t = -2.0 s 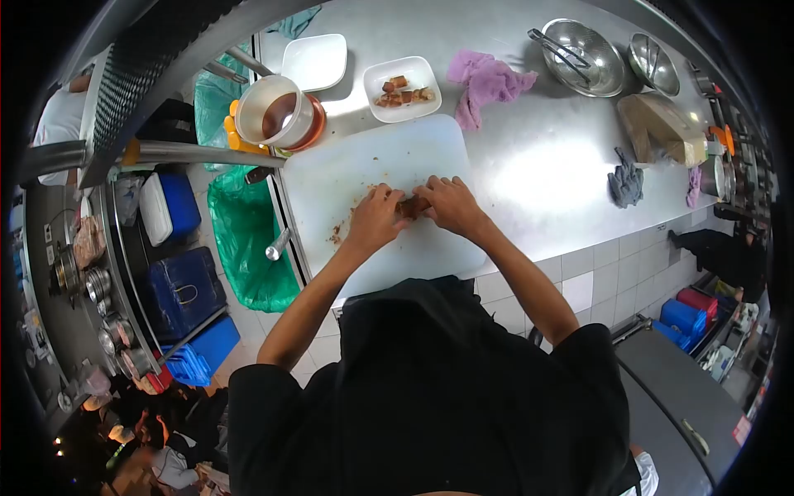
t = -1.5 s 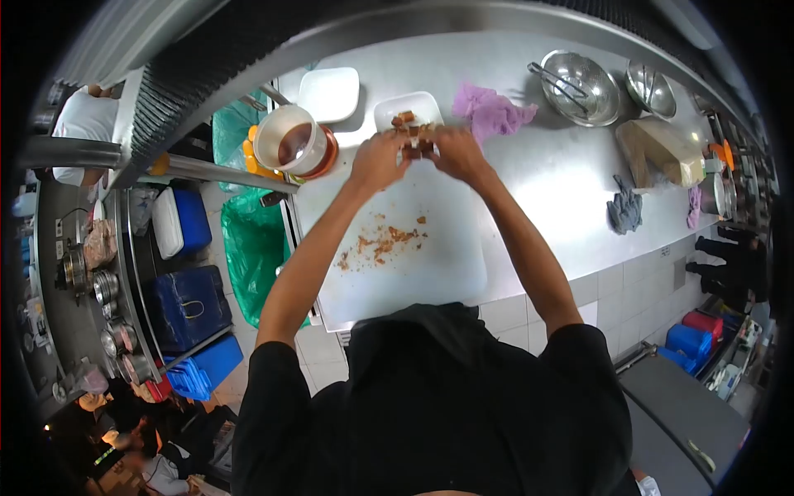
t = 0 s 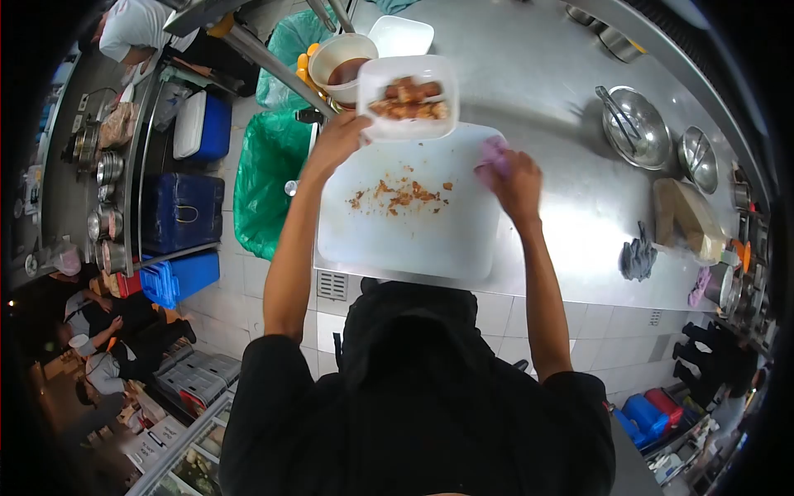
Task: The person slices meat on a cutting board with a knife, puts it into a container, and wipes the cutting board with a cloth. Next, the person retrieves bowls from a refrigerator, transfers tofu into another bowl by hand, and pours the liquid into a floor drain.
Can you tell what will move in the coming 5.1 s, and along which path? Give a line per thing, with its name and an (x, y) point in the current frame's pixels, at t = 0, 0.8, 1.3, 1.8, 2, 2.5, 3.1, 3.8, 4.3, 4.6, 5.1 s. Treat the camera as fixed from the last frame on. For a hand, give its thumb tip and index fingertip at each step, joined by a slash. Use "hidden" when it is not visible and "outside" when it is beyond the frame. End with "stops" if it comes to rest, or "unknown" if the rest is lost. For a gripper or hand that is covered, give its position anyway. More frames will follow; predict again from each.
white square dish: (408, 97) (193, 303) (177, 320) (196, 304) (195, 305) (200, 293) (202, 295) (181, 305) (179, 296) (172, 285) (142, 269)
chopped brown meat pieces: (408, 97) (227, 275) (217, 288) (223, 280) (221, 283) (224, 271) (230, 266) (211, 276) (208, 268) (205, 258) (192, 233)
purple cloth: (495, 159) (386, 189) (410, 168) (314, 211) (449, 170) (332, 127) (341, 164) (422, 208) (313, 141) (422, 138) (509, 173)
left hand: (365, 136)/(372, 121) (214, 308)/(223, 309) (204, 320)/(212, 323) (211, 311)/(219, 315) (209, 314)/(217, 318) (210, 302)/(218, 308) (216, 297)/(224, 301) (200, 307)/(208, 309) (196, 300)/(205, 303) (194, 290)/(202, 293) (181, 271)/(191, 271)
right hand: (490, 166)/(498, 146) (378, 156)/(387, 154) (424, 150)/(430, 132) (326, 198)/(330, 177) (459, 156)/(471, 142) (344, 116)/(347, 101) (372, 167)/(368, 143) (444, 195)/(449, 178) (336, 138)/(336, 109) (416, 145)/(425, 131) (521, 179)/(531, 159)

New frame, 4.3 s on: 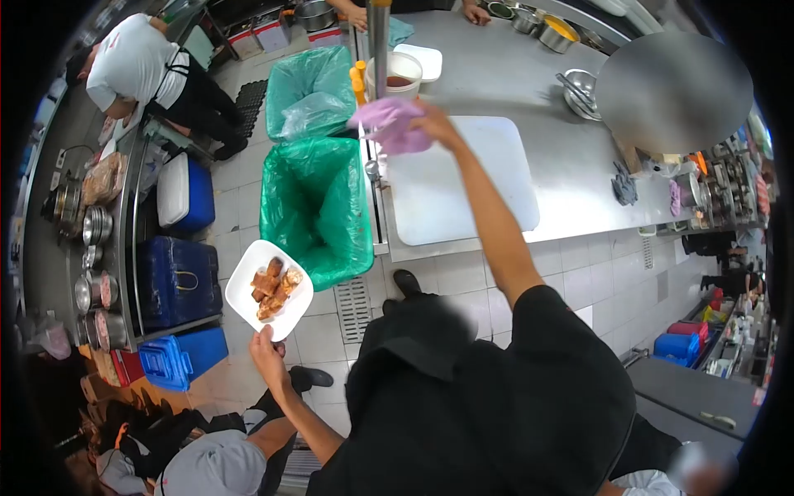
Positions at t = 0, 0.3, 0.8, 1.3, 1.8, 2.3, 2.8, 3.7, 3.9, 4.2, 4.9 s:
white square dish: (268, 290) (266, 273) (244, 247) (163, 326) (111, 398) (126, 434) (132, 453) (86, 434) (89, 436) stops
chopped brown meat pieces: (270, 285) (268, 270) (244, 244) (161, 324) (111, 397) (126, 433) (132, 453) (86, 434) (89, 436) stops
purple cloth: (393, 126) (467, 125) (530, 143) hidden hidden hidden hidden hidden hidden hidden hidden
left hand: (264, 322)/(275, 325) (262, 307)/(272, 310) (241, 286)/(254, 286) (171, 356)/(180, 354) (123, 413)/(127, 410) (136, 445)/(138, 441) (140, 464)/(143, 460) (91, 440)/(93, 436) stops
right hand: (411, 124)/(404, 103) (458, 135)/(461, 124) (534, 147)/(535, 131) (237, 177)/(240, 172) (153, 317)/(153, 314) (127, 393)/(127, 391) (132, 422)/(136, 421) (84, 394)/(85, 392) (77, 385)/(78, 383) (79, 371)/(80, 369) (86, 374)/(87, 372)

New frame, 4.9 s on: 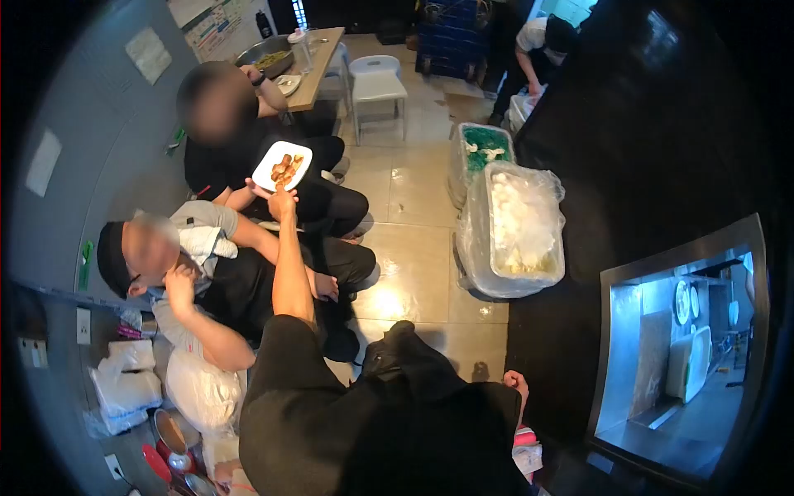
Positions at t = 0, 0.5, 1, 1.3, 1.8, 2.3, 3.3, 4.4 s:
left hand: (277, 178)/(287, 190) (333, 300)/(344, 300) (483, 331)/(486, 325) (523, 469)/(533, 466) outside outside outside unknown
right hand: (507, 373)/(508, 371) (497, 387)/(499, 388) (452, 449)/(447, 449) (415, 478)/(414, 480) outside outside outside outside

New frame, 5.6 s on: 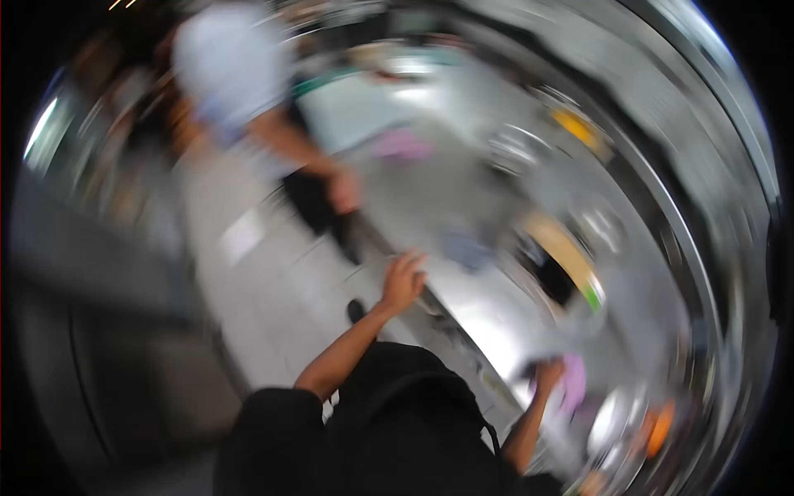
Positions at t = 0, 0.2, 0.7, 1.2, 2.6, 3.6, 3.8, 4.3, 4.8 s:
steel refrigerator door: (149, 378) (149, 378) (156, 389) (159, 331) (181, 255) (187, 252) (184, 250) (178, 259) (181, 259)
steel bowl of sliced red onions: hidden hidden hidden (137, 439) (150, 424) (141, 421) (152, 426) (142, 421) (129, 407)
left hand: (422, 272)/(423, 252) (271, 346)/(255, 344) (118, 449)/(128, 468) (184, 453)/(187, 454) (162, 435)/(165, 433) (148, 426)/(150, 425) (160, 436)/(160, 436) (156, 443)/(155, 441) (154, 424)/(153, 422)
right hand: (540, 359)/(549, 356) (486, 317)/(496, 305) (292, 360)/(293, 342) (189, 393)/(173, 365) (208, 241)/(211, 240) (221, 233)/(220, 233) (221, 228)/(217, 227) (204, 234)/(210, 232) (218, 247)/(218, 242)

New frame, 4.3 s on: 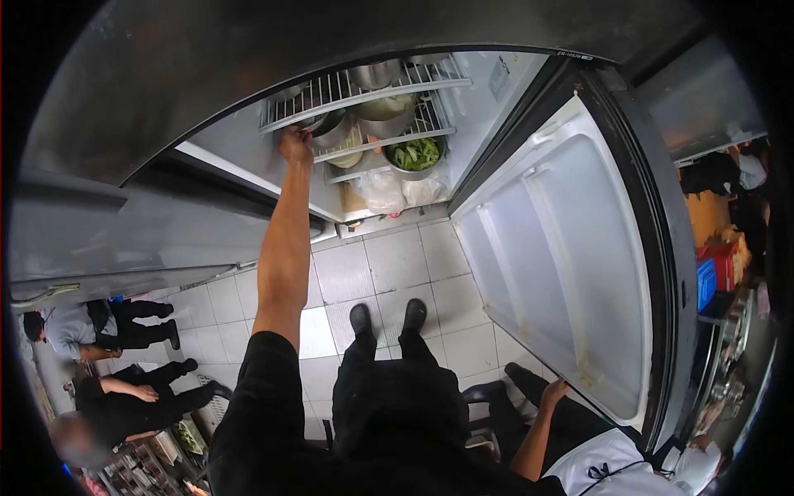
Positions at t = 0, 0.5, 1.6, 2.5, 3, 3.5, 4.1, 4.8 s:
steel refrigerator door: (571, 248) (569, 250) (558, 258) (558, 258) (558, 258) (558, 258) (558, 258) (471, 255)
steel bowl of sliced red onions: (320, 119) (339, 127) (428, 271) (330, 151) (328, 134) (330, 166) (284, 135) (209, 90)
steel bowl of tofu: hidden hidden (316, 129) (289, 322) (299, 321) (296, 323) (305, 335) (298, 394)
left hand: (289, 121)/(293, 116) (316, 142)/(320, 143) (310, 130)/(309, 133) (292, 344)/(282, 341) (285, 333)/(282, 322) (275, 337)/(276, 321) (292, 339)/(292, 325) (296, 350)/(291, 338)
right hand: (564, 370)/(564, 367) (541, 366)/(548, 361) (454, 293)/(464, 289) (347, 157)/(355, 155) (336, 141)/(342, 136) (349, 177)/(361, 170) (288, 43)/(297, 29) outside

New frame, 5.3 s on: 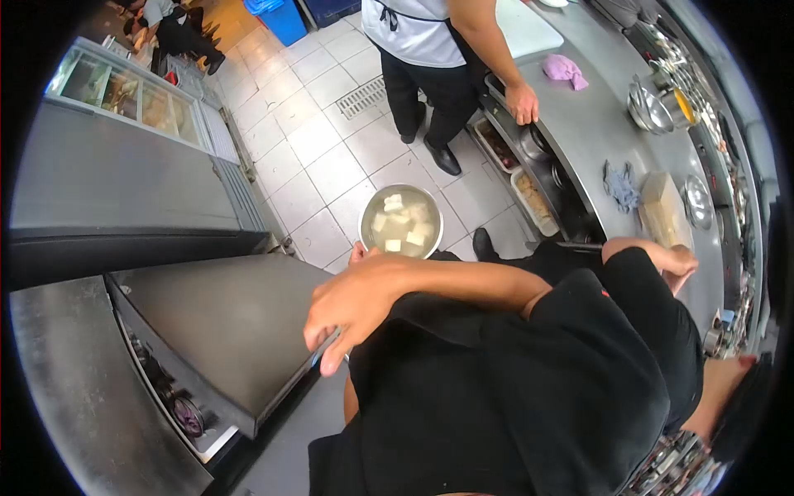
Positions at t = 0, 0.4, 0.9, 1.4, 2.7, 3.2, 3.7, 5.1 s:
steel refrigerator door: (223, 335) (211, 316) hidden hidden hidden hidden hidden hidden
steel bowl of tofu: (401, 223) (412, 165) (446, 132) (555, 104) (615, 105) (615, 105) (615, 105) (590, 86)
small empty steel bowl: hidden hidden hidden hidden (686, 361) (686, 361) (725, 343) (613, 79)
left hand: (379, 247)/(371, 242) (385, 188)/(372, 183) (411, 140)/(408, 130) (531, 94)/(536, 88) (659, 227)/(654, 223) (668, 255)/(664, 256) (580, 71)/(577, 69) (572, 73)/(573, 71)
right hand: (335, 373)/(337, 353) (455, 122)/(451, 113) (499, 134)/(514, 137) (613, 122)/(622, 124) (699, 374)/(696, 380) (681, 361)/(682, 362) (720, 335)/(720, 340) (574, 96)/(578, 80)

